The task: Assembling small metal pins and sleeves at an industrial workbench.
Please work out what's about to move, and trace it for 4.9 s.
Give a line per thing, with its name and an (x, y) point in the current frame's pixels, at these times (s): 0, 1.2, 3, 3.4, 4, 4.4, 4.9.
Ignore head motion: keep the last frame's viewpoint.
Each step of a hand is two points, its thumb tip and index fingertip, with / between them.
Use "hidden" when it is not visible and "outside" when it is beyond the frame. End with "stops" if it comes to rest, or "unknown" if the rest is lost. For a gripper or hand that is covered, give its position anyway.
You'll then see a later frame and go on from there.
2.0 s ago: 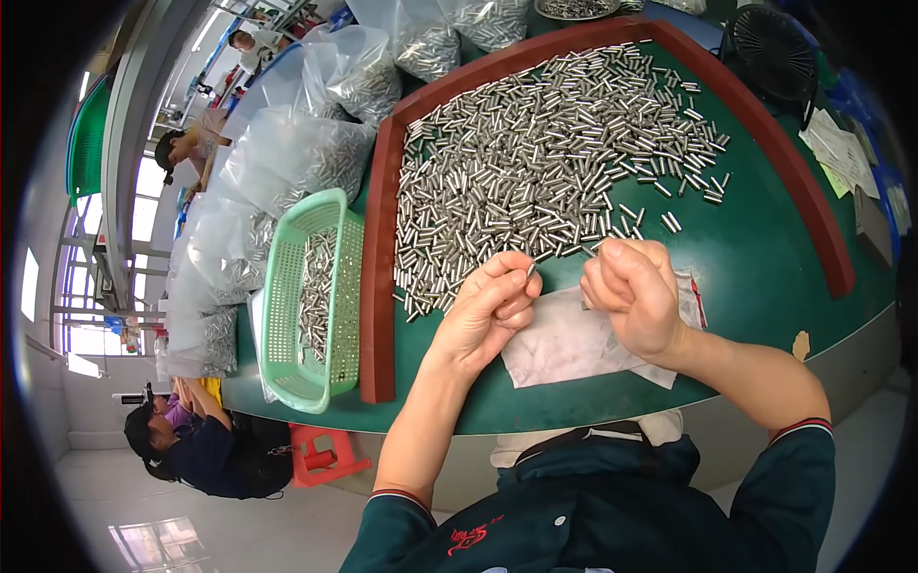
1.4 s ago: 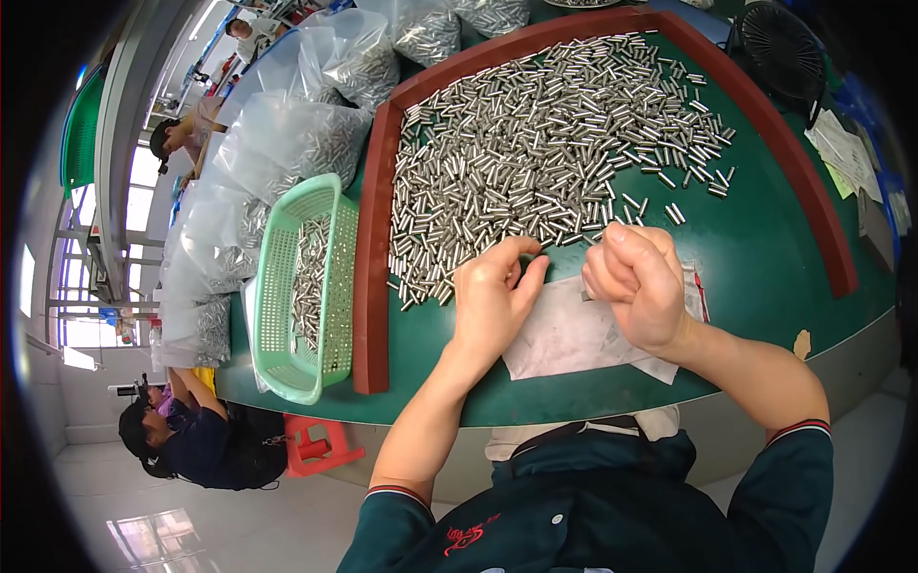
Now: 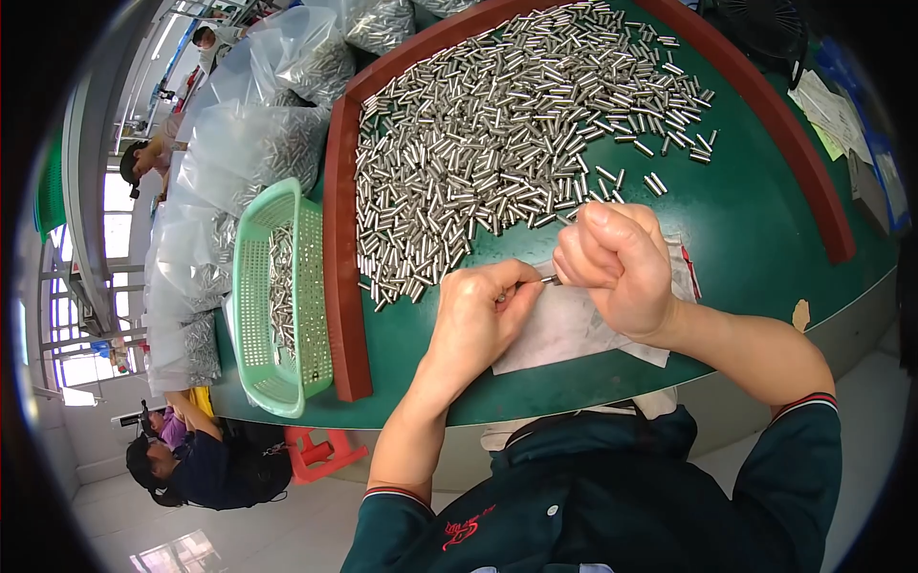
silver metal pin: (546, 281) (502, 257) hidden hidden hidden hidden hidden
silver metal pin: hidden hidden (541, 274) (539, 275) (541, 275) (539, 274) (478, 238)
left hand: (528, 287)/(525, 286) (486, 260)/(492, 255) (520, 284)/(519, 277) (521, 283)/(520, 277) (521, 282)/(519, 278) (523, 280)/(517, 279) (463, 244)/(467, 242)

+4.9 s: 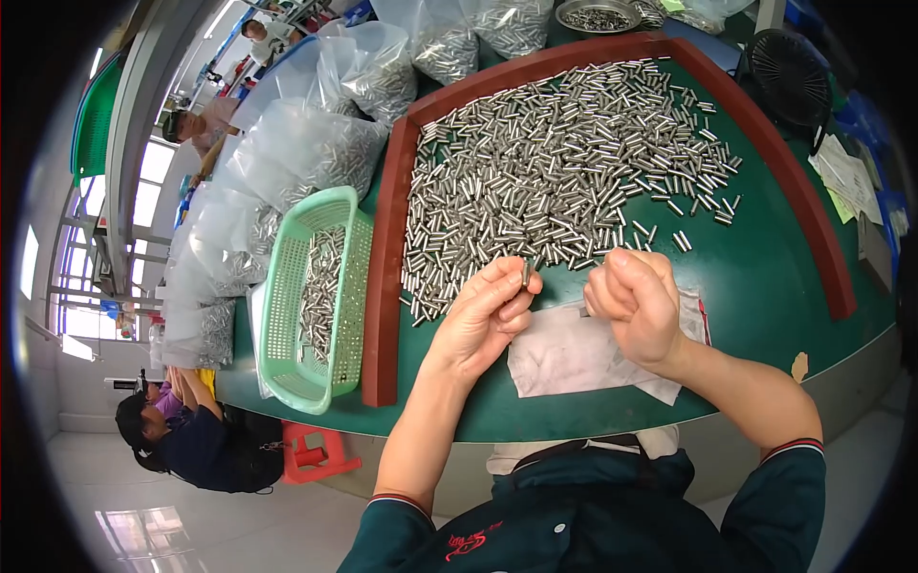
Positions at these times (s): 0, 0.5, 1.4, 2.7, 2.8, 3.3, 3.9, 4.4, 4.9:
silver metal pin: hidden hidden (575, 315) (580, 317) (580, 317) (582, 316) (580, 315) (532, 279) (505, 264)
left hand: (511, 275)/(515, 274) (473, 252)/(502, 280) (564, 325)/(555, 320) (570, 326)/(560, 324) (569, 325)/(560, 324) (570, 326)/(561, 322) (571, 323)/(560, 320) (518, 274)/(533, 290) (492, 260)/(513, 276)

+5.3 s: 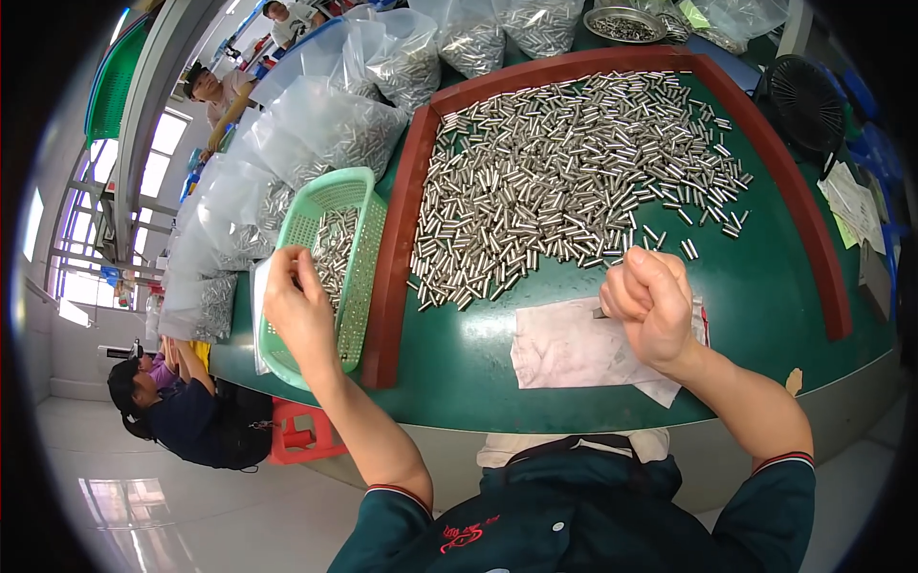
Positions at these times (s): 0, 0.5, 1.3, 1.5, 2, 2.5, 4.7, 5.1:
pair of silver metal pins: hidden hidden (541, 279) (577, 320) (579, 320) (579, 319) (578, 320) (584, 311)
left hand: (301, 255)/(300, 256) (499, 269)/(495, 261) (538, 291)/(529, 287) (566, 334)/(561, 322) (567, 330)/(562, 319) (568, 329)/(561, 320) (565, 327)/(561, 322) (565, 316)/(567, 312)

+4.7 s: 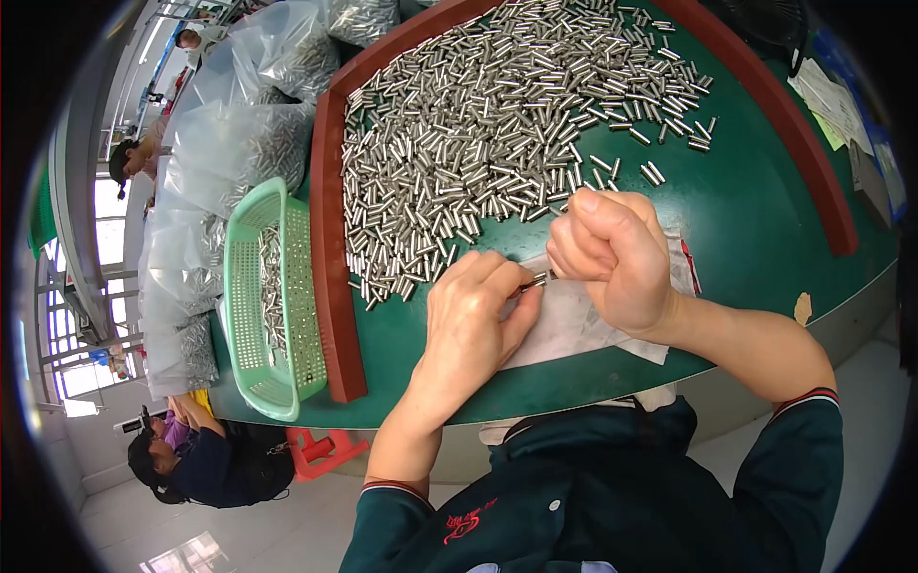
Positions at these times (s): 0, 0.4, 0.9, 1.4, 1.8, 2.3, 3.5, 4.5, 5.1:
pair of silver metal pins: (535, 281) (540, 269) (503, 254) (485, 235) (482, 242) (483, 236) hidden hidden hidden
silver metal pin: hidden hidden hidden hidden hidden hidden (467, 238) (533, 269) (532, 270)
left hand: (523, 292)/(515, 288) (520, 279)/(520, 275) (509, 262)/(510, 249) (467, 234)/(491, 214) (486, 251)/(501, 229) (490, 246)/(502, 222) (458, 243)/(444, 248) (515, 280)/(510, 277) (516, 278)/(511, 275)

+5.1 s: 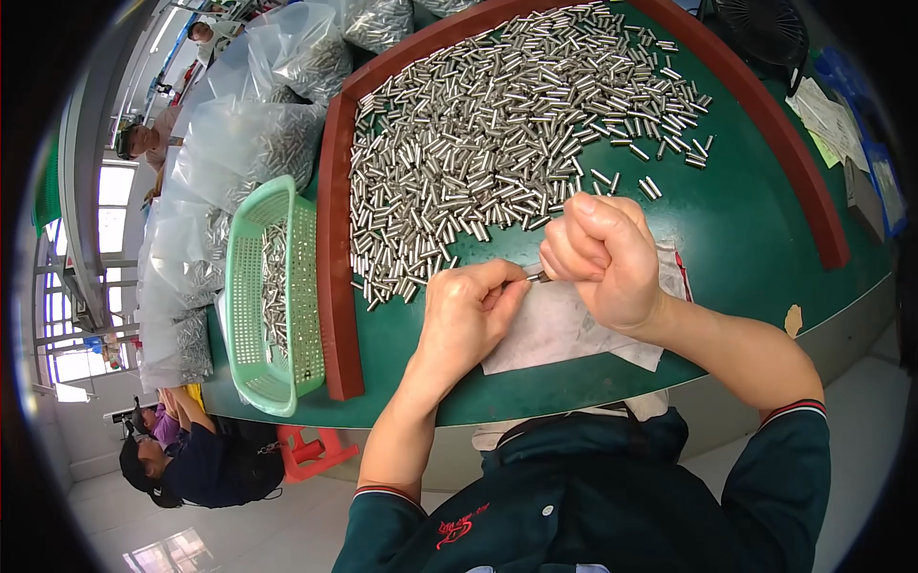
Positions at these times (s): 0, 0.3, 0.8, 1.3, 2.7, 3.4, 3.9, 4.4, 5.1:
silver metal pin: (532, 278) (534, 277) (533, 274) (435, 232) hidden hidden hidden hidden hidden
silver metal pin: hidden hidden hidden hidden (537, 287) (536, 287) (538, 286) (534, 285) (473, 241)
left hand: (516, 285)/(512, 281) (517, 284)/(513, 281) (512, 285)/(506, 283) (420, 234)/(436, 225) (518, 296)/(515, 291) (518, 296)/(518, 288) (520, 296)/(513, 294) (521, 294)/(515, 292) (457, 245)/(473, 236)

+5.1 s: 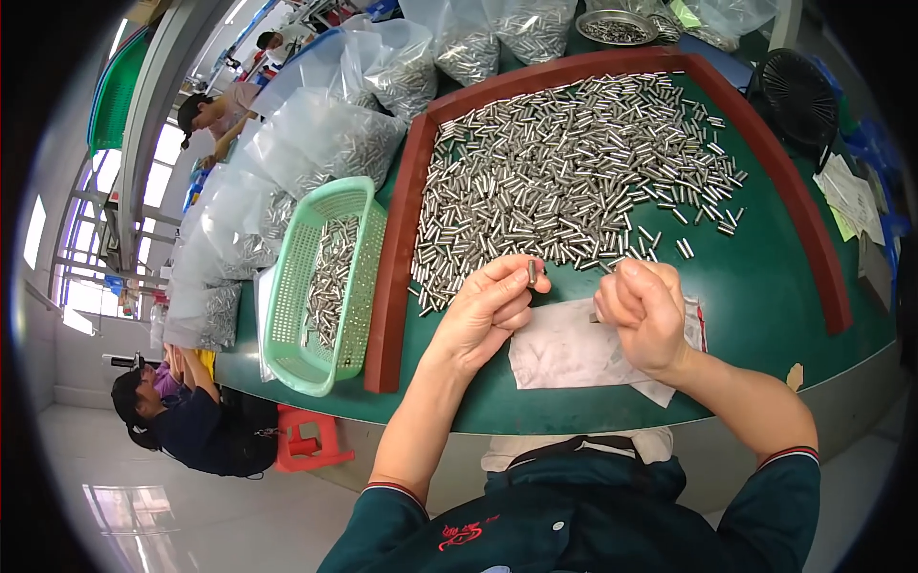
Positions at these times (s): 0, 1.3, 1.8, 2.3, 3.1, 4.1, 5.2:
silver metal pin: hidden (550, 278) (575, 314) (575, 313) (577, 313) (572, 310) hidden
left hand: (519, 271)/(533, 266) (538, 294)/(533, 288) (559, 321)/(555, 313) (559, 320)/(557, 314) (563, 320)/(559, 315) (560, 316)/(556, 314) (536, 269)/(517, 268)

